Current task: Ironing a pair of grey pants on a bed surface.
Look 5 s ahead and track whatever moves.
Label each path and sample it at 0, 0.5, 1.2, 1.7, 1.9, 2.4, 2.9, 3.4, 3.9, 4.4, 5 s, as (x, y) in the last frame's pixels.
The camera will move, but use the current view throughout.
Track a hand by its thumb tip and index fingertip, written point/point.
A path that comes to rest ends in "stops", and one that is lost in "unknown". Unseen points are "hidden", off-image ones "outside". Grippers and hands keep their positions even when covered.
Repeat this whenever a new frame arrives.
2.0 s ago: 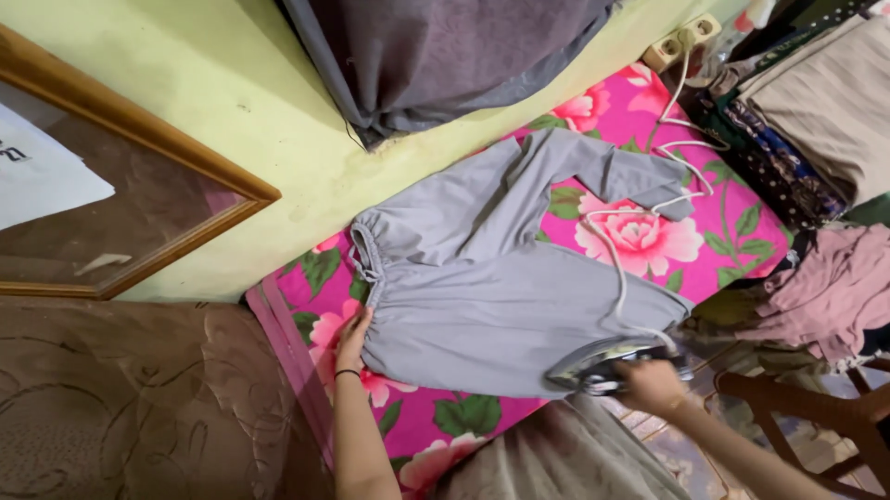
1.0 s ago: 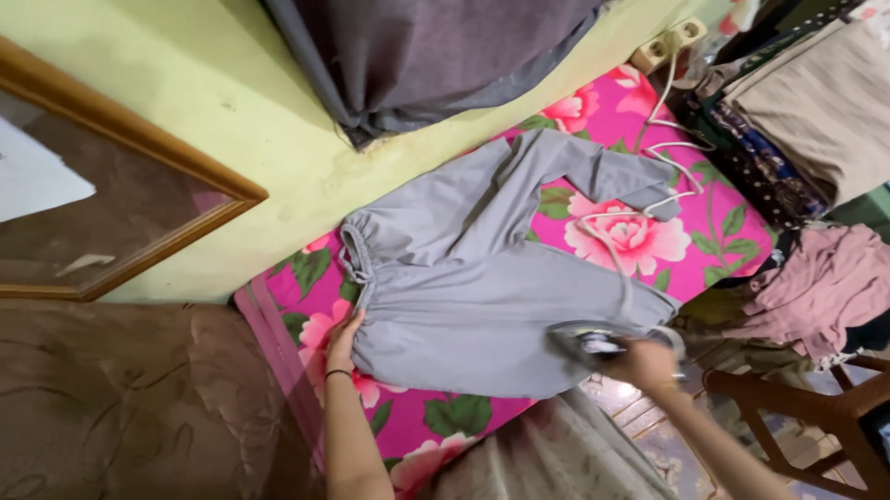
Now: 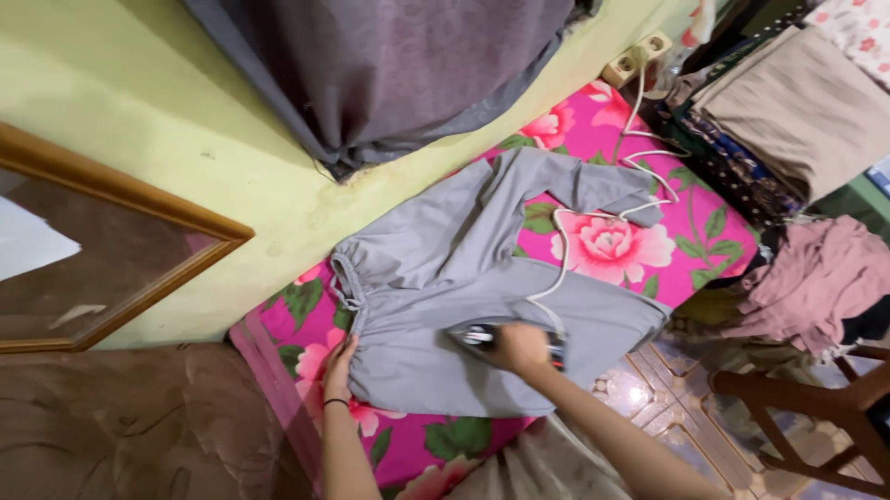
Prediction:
grey drawstring pants: (473, 285) (474, 291) (471, 294) (468, 291) (461, 295) (477, 281) (384, 226) (441, 289) (457, 314) (446, 312) (457, 291)
black corded iron: (503, 342) (625, 320) (728, 206) (728, 214) stops
left hand: (355, 337)/(356, 334) (397, 347)/(369, 332) (480, 383)/(466, 350) (490, 415)/(495, 404) (489, 389)/(492, 379) (430, 328)/(434, 312) (205, 237)/(191, 222) (355, 410)/(349, 407) (467, 311)/(471, 291) (397, 291)/(395, 291) (481, 376)/(450, 340)
right hand: (480, 349)/(503, 346) (593, 325)/(615, 315) (709, 217)/(714, 211) (643, 297)/(641, 293) (540, 400)/(531, 374) (640, 378)/(648, 367) (684, 234)/(700, 204) (675, 290)/(673, 280) (680, 309)/(678, 292) (634, 279)/(629, 273) (707, 250)/(723, 238)

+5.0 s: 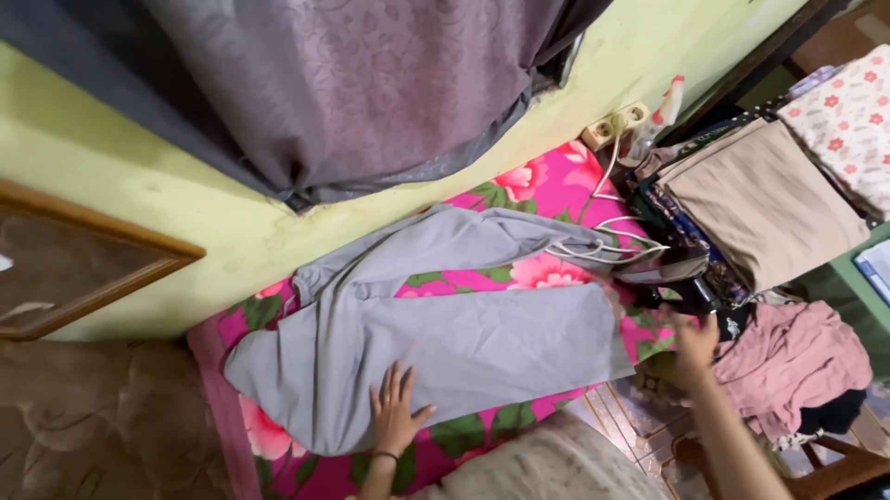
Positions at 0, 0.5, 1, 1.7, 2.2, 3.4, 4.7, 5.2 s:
black corded iron: (669, 278) (550, 324) (445, 323) (447, 314) (556, 326) (487, 330) (471, 322) (603, 312)
left hand: (435, 407)/(410, 367) (423, 417)/(386, 366) (419, 424)/(379, 365) (418, 429)/(373, 366) (417, 432)/(375, 368) stops
right hand: (673, 309)/(691, 299) (524, 334)/(542, 316) (435, 317)/(459, 312) (442, 309)/(464, 304) (537, 338)/(554, 324) (471, 334)/(494, 326) (449, 321)/(467, 314) (578, 319)/(608, 304)

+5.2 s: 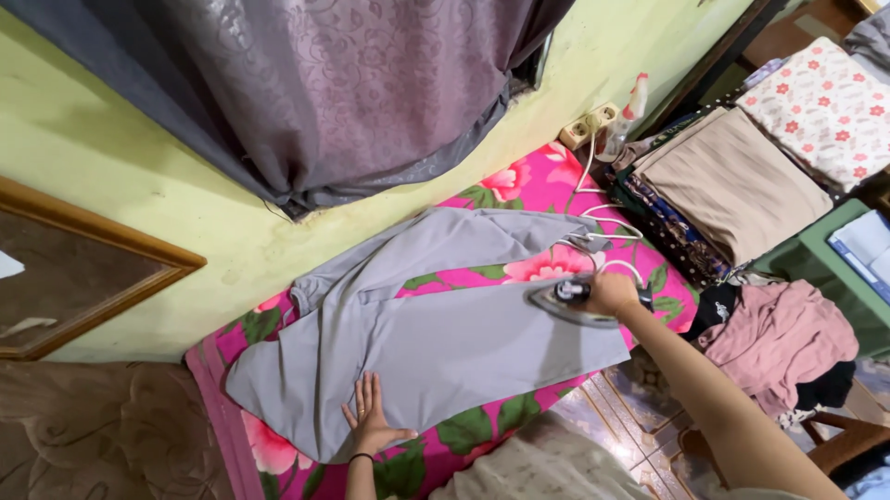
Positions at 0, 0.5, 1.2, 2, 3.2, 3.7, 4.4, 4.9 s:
grey drawstring pants: (410, 317) (410, 317) (410, 317) (410, 317) (410, 317) (412, 329) (414, 332) (433, 350)
black corded iron: (591, 299) (573, 314) (462, 357) (614, 322) (551, 162) (544, 161) stops
left hand: (415, 439)/(372, 373) (416, 439)/(373, 373) (414, 436)/(371, 369) (420, 437)/(382, 368) (457, 399)/(426, 347) (361, 374)/(338, 361) (312, 420)/(265, 425) (327, 392)/(313, 394)
right hand: (569, 310)/(596, 294) (549, 330)/(568, 313) (440, 367)/(460, 360) (604, 317)/(610, 315) (553, 179)/(558, 177) (491, 296)/(486, 271) (495, 323)/(496, 289) (468, 317)/(464, 305)

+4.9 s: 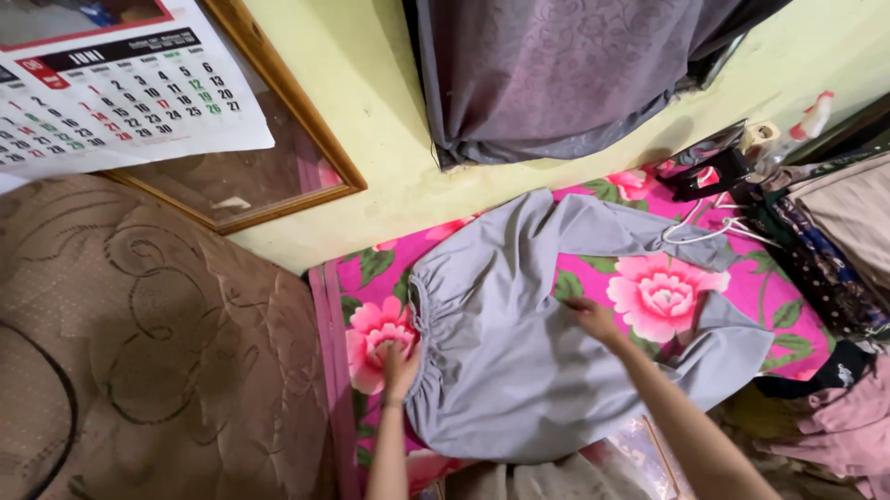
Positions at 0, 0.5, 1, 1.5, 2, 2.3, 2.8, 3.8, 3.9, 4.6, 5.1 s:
grey drawstring pants: (528, 333) (532, 331) (542, 333) (523, 331) (545, 327) (528, 338) (543, 333) (540, 338) (539, 340) (532, 339) (554, 244)
left hand: (423, 343)/(408, 341) (446, 344)/(433, 339) (449, 345)/(450, 343) (354, 331)/(325, 319) (490, 343)/(506, 332) (416, 331)/(427, 321) (383, 341)/(395, 338) (384, 347)/(403, 333) (382, 348)/(400, 336) (381, 341)/(387, 334) (361, 250)/(366, 228)
right hand: (569, 311)/(565, 299) (558, 311)/(557, 320) (586, 309)/(596, 296) (532, 321)/(535, 313) (529, 356)/(528, 329) (647, 372)/(632, 345) (700, 351)/(690, 344) (694, 344)/(681, 329) (695, 345)/(686, 330) (724, 331)/(722, 328) outside

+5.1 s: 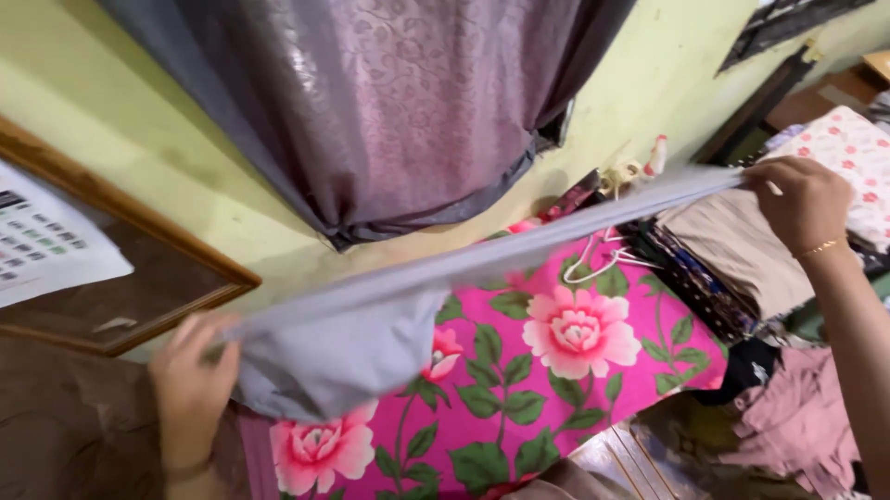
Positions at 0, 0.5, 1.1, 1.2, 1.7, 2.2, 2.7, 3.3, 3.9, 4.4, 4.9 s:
grey drawstring pants: (403, 299) (471, 358) (483, 357) (484, 346) (478, 343) (462, 364) (452, 378) (493, 371) (508, 364) (459, 376) (445, 370)
left hand: (234, 338)/(234, 317) (376, 450)/(384, 438) (427, 401)/(420, 387) (409, 400)/(399, 385) (320, 354)/(306, 357) (272, 397)/(254, 393) (376, 401)/(354, 377) outside/(426, 430) (438, 427)/(429, 424) (442, 415)/(431, 417) (475, 394)/(455, 362)
right hand: (751, 186)/(746, 187) (721, 377)/(713, 368) (439, 421)/(411, 382) (428, 399)/(410, 381) (435, 421)/(417, 398) (413, 466)/(398, 430) (634, 400)/(646, 404) (741, 325)/(728, 320) (747, 342)/(734, 333) (591, 374)/(589, 365) (488, 430)/(469, 400)

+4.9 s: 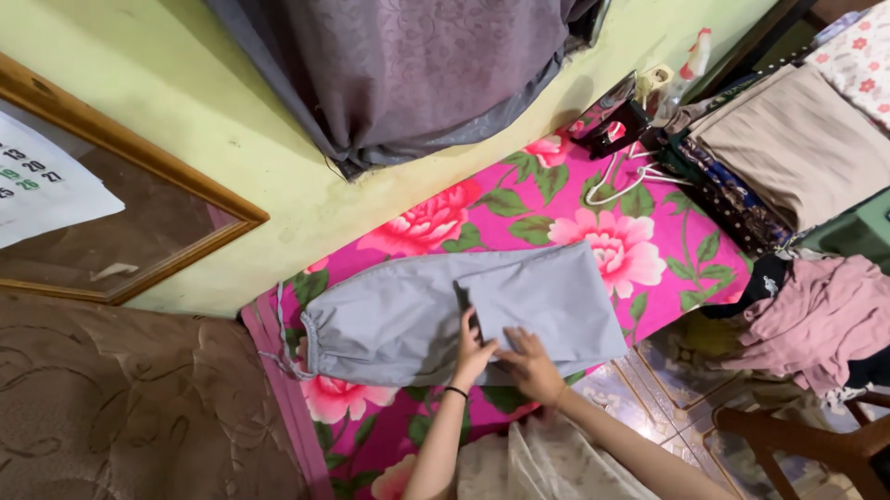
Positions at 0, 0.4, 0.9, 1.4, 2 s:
left hand: (497, 339)/(475, 307) (460, 344)/(448, 313) (430, 351)/(421, 316) (413, 341)/(405, 302) (345, 356)/(339, 352)
right hand: (513, 374)/(494, 346) (559, 355)/(556, 311) (580, 367)/(566, 339) (572, 353)/(553, 325) (469, 343)/(461, 329)

